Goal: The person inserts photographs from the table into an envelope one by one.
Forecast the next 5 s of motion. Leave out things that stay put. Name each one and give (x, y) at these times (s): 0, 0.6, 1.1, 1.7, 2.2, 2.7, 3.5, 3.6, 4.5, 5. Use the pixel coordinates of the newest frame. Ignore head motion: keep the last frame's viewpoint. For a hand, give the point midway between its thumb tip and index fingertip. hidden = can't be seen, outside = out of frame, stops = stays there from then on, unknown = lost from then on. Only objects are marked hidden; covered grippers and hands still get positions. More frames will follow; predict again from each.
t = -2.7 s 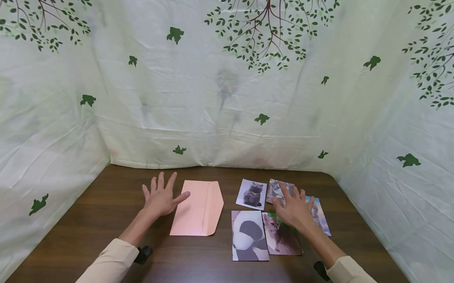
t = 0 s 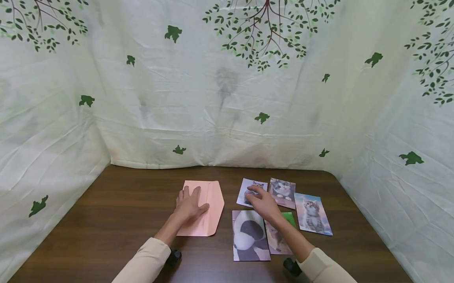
right hand: (241, 191) (241, 192) (236, 193) (242, 190) (253, 183) (276, 179) (313, 184) (316, 186) (325, 202) (323, 206)

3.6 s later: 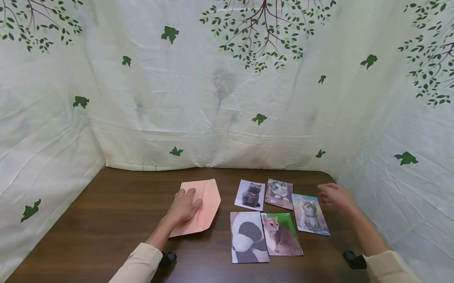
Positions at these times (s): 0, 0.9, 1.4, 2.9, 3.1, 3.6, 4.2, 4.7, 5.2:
kitten photo with pastel blue background: (310, 214) (310, 214) (310, 214) (308, 213) (307, 213) (308, 211) (312, 203) (302, 198) (288, 191)
right hand: (313, 187) (322, 202) (320, 206) (313, 207) (313, 207) (315, 206) (321, 198) (310, 192) (295, 185)

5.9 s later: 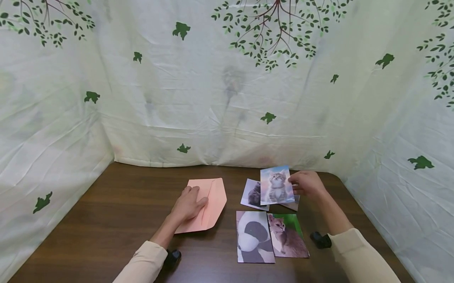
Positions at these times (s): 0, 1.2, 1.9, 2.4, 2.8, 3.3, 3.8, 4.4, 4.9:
kitten photo with pastel blue background: (277, 186) (253, 187) (239, 190) (232, 193) (227, 196) (222, 197) (217, 198) (214, 199) (211, 200)
right hand: (281, 178) (257, 179) (245, 180) (237, 183) (232, 187) (226, 188) (222, 190) (217, 191) (211, 193)

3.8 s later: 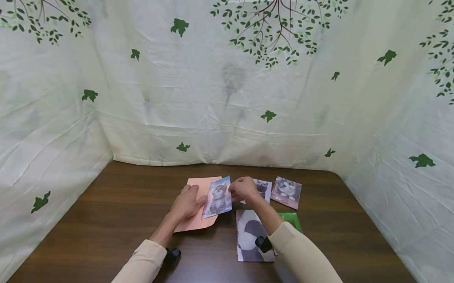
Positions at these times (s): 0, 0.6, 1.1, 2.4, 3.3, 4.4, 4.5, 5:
kitten photo with pastel blue background: (217, 197) (214, 198) (211, 199) (207, 201) stops
right hand: (222, 188) (217, 190) (211, 192) (203, 193) (204, 193) (229, 187) (233, 187) (252, 187)

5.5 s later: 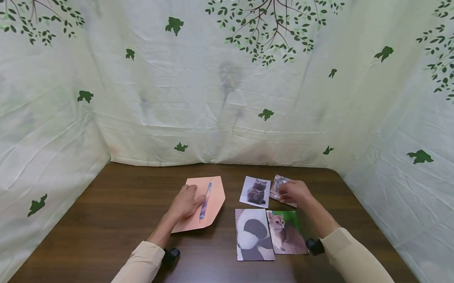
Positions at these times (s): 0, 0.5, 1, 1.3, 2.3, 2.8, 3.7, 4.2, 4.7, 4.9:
gray and white cat photo: (282, 189) (282, 189) (282, 189) (282, 189) (284, 189) (285, 190) (285, 189) (288, 188) (291, 185) (291, 184)
right hand: (272, 189) (287, 191) (293, 195) (292, 195) (287, 200) (289, 199) (288, 194) (291, 192) (294, 189) (293, 189)

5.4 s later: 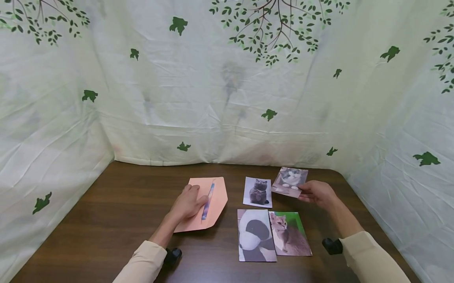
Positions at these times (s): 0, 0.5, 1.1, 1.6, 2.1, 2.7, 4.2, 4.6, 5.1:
gray and white cat photo: (289, 182) (279, 181) (264, 183) (250, 184) (240, 188) (233, 195) (218, 196) stops
right hand: (292, 187) (282, 184) (269, 185) (255, 184) (245, 187) (238, 193) (221, 193) (217, 192) (215, 194)

